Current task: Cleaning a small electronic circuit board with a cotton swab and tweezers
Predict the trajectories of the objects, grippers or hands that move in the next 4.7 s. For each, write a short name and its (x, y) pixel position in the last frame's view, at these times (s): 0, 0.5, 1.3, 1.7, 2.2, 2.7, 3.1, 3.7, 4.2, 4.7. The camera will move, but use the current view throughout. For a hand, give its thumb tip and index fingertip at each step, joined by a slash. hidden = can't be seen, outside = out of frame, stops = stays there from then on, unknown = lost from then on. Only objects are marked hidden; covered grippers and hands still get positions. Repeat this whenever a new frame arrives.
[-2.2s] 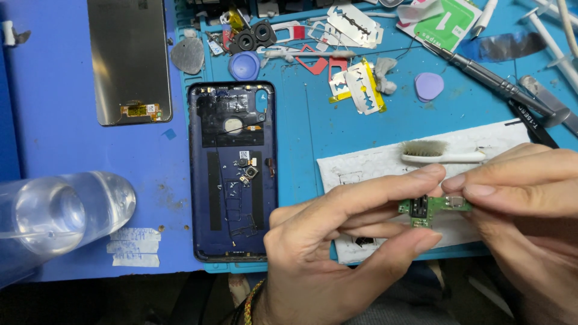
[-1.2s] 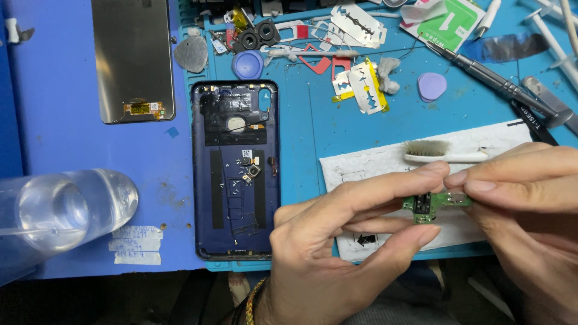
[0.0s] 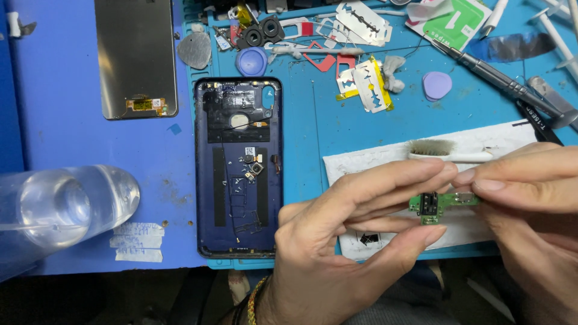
small green circuit board: (442, 202) (444, 203) (429, 222) (428, 227) (432, 239) (443, 254) (439, 246) (440, 246) (446, 244) (440, 248)
white toothbrush with frayed bristles: (447, 153) (447, 153) (447, 153) (424, 149) (530, 195) (488, 219) (476, 225) (471, 237) (453, 252) (463, 244)
left hand: (443, 231)/(426, 161) (443, 233)/(441, 183) (446, 255)/(418, 213) (441, 252)/(415, 222) (441, 265)/(414, 233) (451, 273)/(432, 258) (435, 266)/(426, 247) (424, 268)/(426, 241) (414, 265)/(429, 246) (419, 264)/(422, 250)
right hand: (481, 193)/(484, 188) (481, 187)/(487, 188) (500, 144)/(517, 120) (447, 153)/(446, 145) outside/(550, 168) (531, 199)/(508, 195) (512, 203)/(492, 205) (512, 207)/(492, 214) (491, 218)/(476, 233) (504, 208)/(487, 222)

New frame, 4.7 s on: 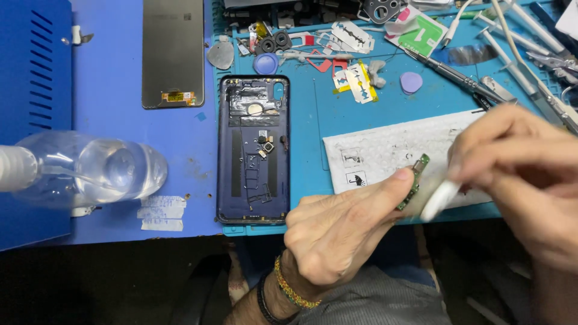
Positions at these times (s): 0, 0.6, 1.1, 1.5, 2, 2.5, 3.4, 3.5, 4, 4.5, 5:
small green circuit board: (414, 181) (414, 177) (411, 178) (412, 176) (405, 176) (426, 169) (426, 168) (426, 168) (429, 169) stops
white toothbrush with frayed bristles: (438, 199) (431, 203) (436, 190) (439, 183) (472, 148) (457, 147) (427, 146) stops
left hand: (400, 199)/(401, 180) (395, 194)/(401, 177) (403, 202)/(396, 181) (408, 199)/(400, 175) (415, 203)/(390, 170) (415, 187)/(417, 153) (426, 186)/(413, 146) (425, 184)/(413, 146) (428, 188)/(413, 146) (428, 188)/(412, 148) (433, 193)/(414, 154)
right hand: (465, 163)/(453, 175) (461, 173)/(449, 178) (455, 163)/(447, 165) (461, 157)/(449, 158) (513, 131)/(494, 133) (452, 169)/(461, 133) (449, 170)/(445, 154) (450, 172)/(445, 155) (453, 175)/(446, 157) stops

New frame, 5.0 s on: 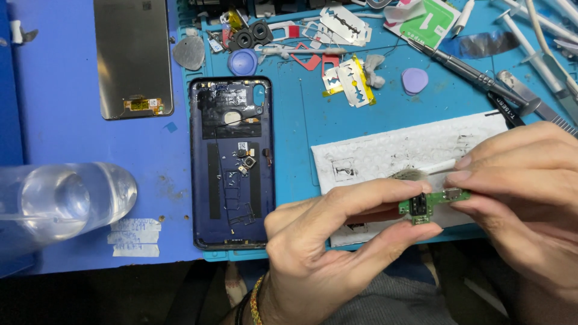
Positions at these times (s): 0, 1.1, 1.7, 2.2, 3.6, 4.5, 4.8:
small green circuit board: (433, 200) (433, 203) (416, 196) stops
white toothbrush with frayed bristles: (428, 170) (428, 170) (461, 161) (480, 157) stops
clear spray bottle: (51, 205) (51, 205) (51, 205) (51, 205) (51, 205) (90, 302) (111, 319)
left hand: (436, 234)/(414, 188) (435, 236)/(415, 192) (440, 226)/(427, 195) (445, 235)/(434, 203) (377, 254)/(399, 240) outside outside
right hand: (461, 195)/(454, 174) (459, 193)/(463, 181) (451, 158)/(460, 138) outside (423, 211)/(458, 187) unknown

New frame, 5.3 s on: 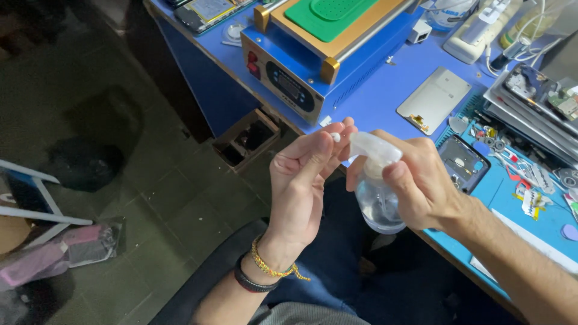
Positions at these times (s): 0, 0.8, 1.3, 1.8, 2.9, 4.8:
clear spray bottle: (378, 185) (334, 142) stops
small white cotton ball: (335, 137) hidden hidden hidden (554, 316) hidden
left hand: (329, 141)/(342, 129) (361, 179)/(350, 175) (526, 277)/(542, 291) (577, 281)/outside outside (524, 260)/(549, 264)
right hand: (391, 166)/(350, 177) (397, 124)/(446, 69) outside outside outside unknown

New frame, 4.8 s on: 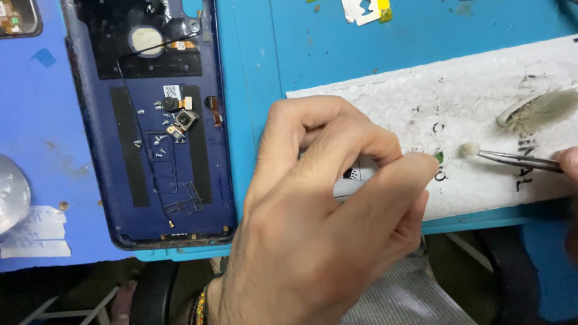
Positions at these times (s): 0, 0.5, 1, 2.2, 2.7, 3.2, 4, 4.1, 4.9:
small green circuit board: (435, 160) (428, 161) (425, 164) (428, 162) (423, 164) (425, 163) (422, 162) (422, 163) (428, 163)
small white cotton ball: hidden (436, 157) (430, 155) hidden (436, 152) (431, 153) (424, 150) (421, 150) (451, 139)
black tweezers: hidden (490, 168) (481, 166) hidden (490, 163) (480, 164) (471, 162) (468, 163) (503, 153)
left hand: (381, 165)/(418, 178) (395, 161)/(418, 174) (392, 164)/(412, 180) (395, 166)/(417, 175) (393, 166)/(415, 176) (397, 172)/(413, 178) (402, 171)/(419, 171) stops

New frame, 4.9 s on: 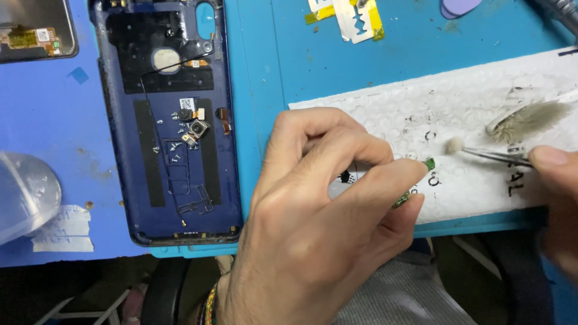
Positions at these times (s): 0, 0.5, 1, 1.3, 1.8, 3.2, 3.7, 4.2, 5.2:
small green circuit board: (426, 166) (427, 166) (428, 169) (406, 177) (399, 178) (421, 173) (418, 178) hidden (422, 181)
small white cotton ball: (454, 144) (439, 159) (444, 149) (449, 164) (435, 168) hidden hidden (470, 160) hidden
black tweezers: (506, 158) (487, 172) (494, 161) (500, 174) (481, 179) hidden hidden (523, 170) hidden
left hand: (402, 173)/(414, 173) (403, 173)/(414, 173) (407, 178)/(416, 176) (415, 181)/(417, 120) (395, 185)/(414, 140) (399, 180)/(423, 126) (399, 189)/(431, 131) (384, 173)/(439, 163) (378, 160)/(431, 138)
right hand: (528, 146)/(504, 96) (497, 147)/(487, 187) (523, 158)/(497, 124) (535, 162)/(522, 137) (521, 166)/(486, 120) unknown

